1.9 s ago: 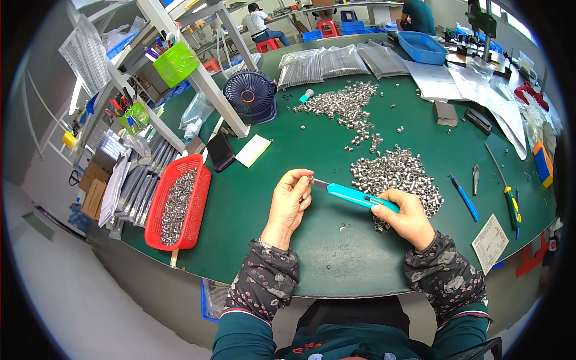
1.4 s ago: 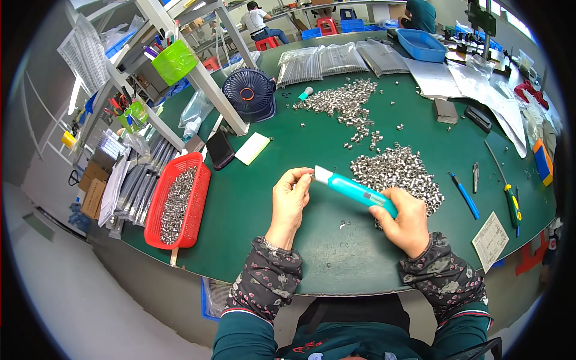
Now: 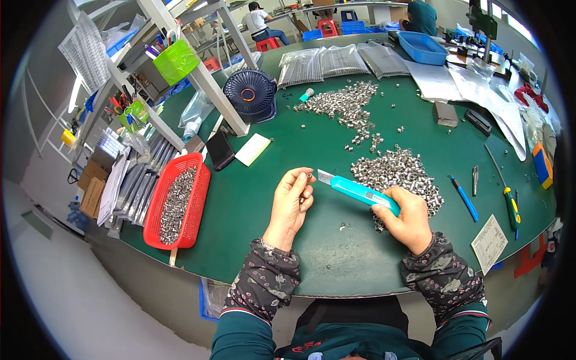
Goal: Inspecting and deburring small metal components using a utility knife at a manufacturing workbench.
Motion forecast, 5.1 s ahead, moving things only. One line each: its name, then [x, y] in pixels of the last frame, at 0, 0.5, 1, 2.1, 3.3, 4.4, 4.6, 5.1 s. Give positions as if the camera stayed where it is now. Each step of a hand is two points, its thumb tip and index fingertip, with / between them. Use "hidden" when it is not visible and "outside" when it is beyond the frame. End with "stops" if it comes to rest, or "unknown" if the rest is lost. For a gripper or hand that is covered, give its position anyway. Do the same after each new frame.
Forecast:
turquoise utility knife: [360, 192] [357, 197] [366, 181] [363, 185] [361, 187] [374, 172] [371, 174] [360, 190]
left hand: [303, 174]/[309, 172] [301, 173]/[308, 178] [303, 175]/[310, 183] [300, 173]/[307, 175] [300, 174]/[306, 177] [346, 187]/[343, 179] [340, 184]/[335, 176] [310, 183]/[308, 177]
right hand: [377, 208]/[384, 202] [373, 212]/[379, 207] [381, 201]/[391, 192] [381, 203]/[392, 193] [376, 209]/[387, 196] [386, 192]/[398, 177] [384, 192]/[394, 179] [378, 204]/[380, 192]

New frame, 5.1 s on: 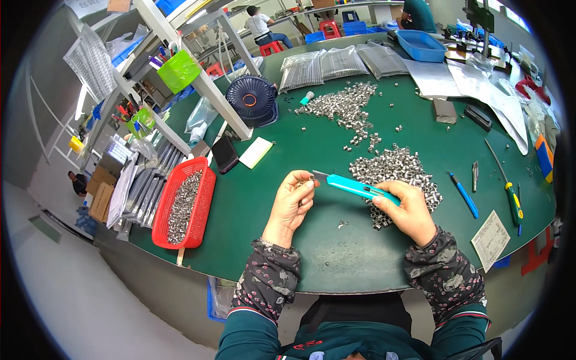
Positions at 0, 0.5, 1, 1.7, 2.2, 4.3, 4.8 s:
handful of small metal rings: [314, 183] [309, 185] [302, 189] stops
left hand: [310, 183]/[308, 177] [305, 179]/[311, 180] [300, 175]/[306, 177] [304, 177]/[309, 174] [306, 179]/[314, 177] [297, 173]/[310, 179] [300, 175]/[308, 173]

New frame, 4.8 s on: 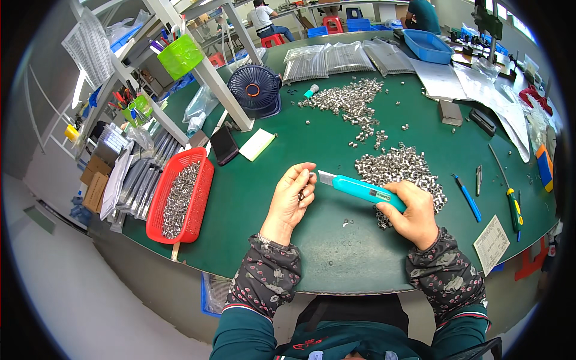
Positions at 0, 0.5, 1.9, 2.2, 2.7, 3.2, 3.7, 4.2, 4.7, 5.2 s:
turquoise utility knife: [364, 190] hidden [361, 194] [362, 194] [368, 181] [383, 161] [378, 164] [375, 166] [361, 193] [359, 195]
left hand: [303, 170]/[312, 169] [304, 170]/[311, 170] [308, 171]/[312, 169] [311, 174]/[315, 172] [304, 172]/[312, 173] [321, 169]/[326, 175] [349, 171]/[346, 163] [338, 172]/[336, 174] [303, 173]/[311, 173] [306, 173]/[314, 181]

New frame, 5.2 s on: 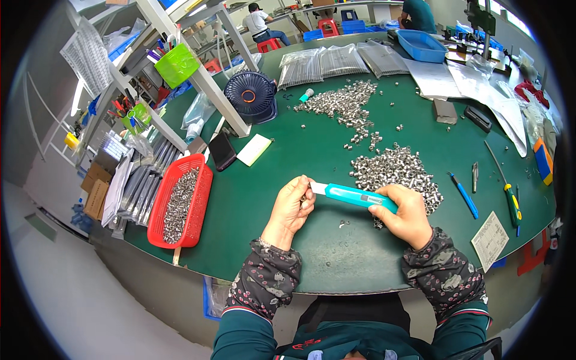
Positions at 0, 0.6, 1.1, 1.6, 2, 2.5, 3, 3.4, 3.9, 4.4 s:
turquoise utility knife: [355, 196] [360, 189] [355, 199] [359, 189] [359, 192] [359, 193] [356, 194] [362, 185] [356, 197] [369, 175]
right hand: [374, 207]/[380, 196] [376, 205]/[382, 195] [372, 211]/[376, 202] [377, 203]/[384, 191] [375, 207]/[382, 196] [374, 206]/[379, 198] [376, 206]/[382, 193] [378, 203]/[385, 191] [373, 211]/[377, 203] [386, 193]/[392, 184]

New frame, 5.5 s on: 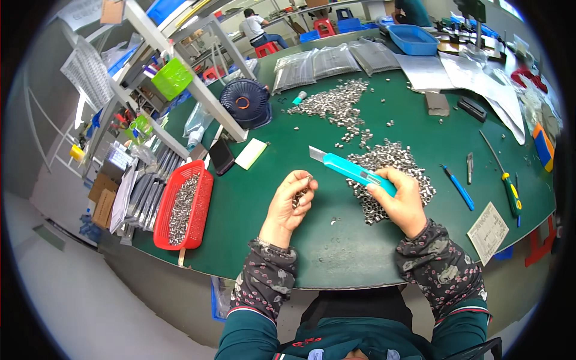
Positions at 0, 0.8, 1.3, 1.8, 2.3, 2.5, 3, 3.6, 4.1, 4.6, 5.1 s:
turquoise utility knife: [353, 171] [347, 193] [346, 196] [345, 196] [345, 197] [346, 197] [348, 185] [349, 188] [348, 194] [350, 182] [349, 189]
left hand: [305, 181]/[306, 176] [293, 178]/[300, 179] [295, 178]/[301, 185] [296, 177]/[298, 189] [299, 179]/[299, 195] [303, 182]/[298, 197] [296, 177]/[298, 190] [293, 177]/[299, 176] [295, 178]/[302, 181] [293, 174]/[304, 180] [294, 178]/[299, 175]
right hand: [369, 187]/[375, 179] [362, 204]/[367, 199] [363, 207]/[367, 199] unknown

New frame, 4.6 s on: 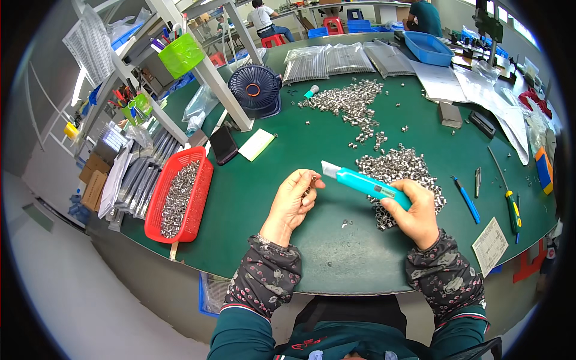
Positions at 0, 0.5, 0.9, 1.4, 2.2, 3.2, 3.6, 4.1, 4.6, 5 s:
turquoise utility knife: [367, 184] [364, 191] [362, 193] [361, 195] [384, 159] [382, 161] [373, 176] [367, 188] stops
small metal ring: hidden hidden hidden hidden hidden [353, 184] [329, 178] [319, 172] stops
left hand: [306, 171]/[317, 178] [307, 175]/[312, 172] [308, 174]/[316, 173] [312, 177]/[319, 177] [164, 189]/[164, 188] [356, 188]/[352, 182] [324, 175]/[328, 172] [310, 169]/[319, 167] [309, 169]/[316, 172] [310, 170]/[319, 172]
right hand: [383, 202]/[391, 192] [379, 207]/[386, 197] [379, 207]/[384, 199] [380, 207]/[389, 195] [398, 181]/[404, 173] [394, 183]/[400, 174] [387, 192]/[395, 185] [382, 202]/[387, 198] stops

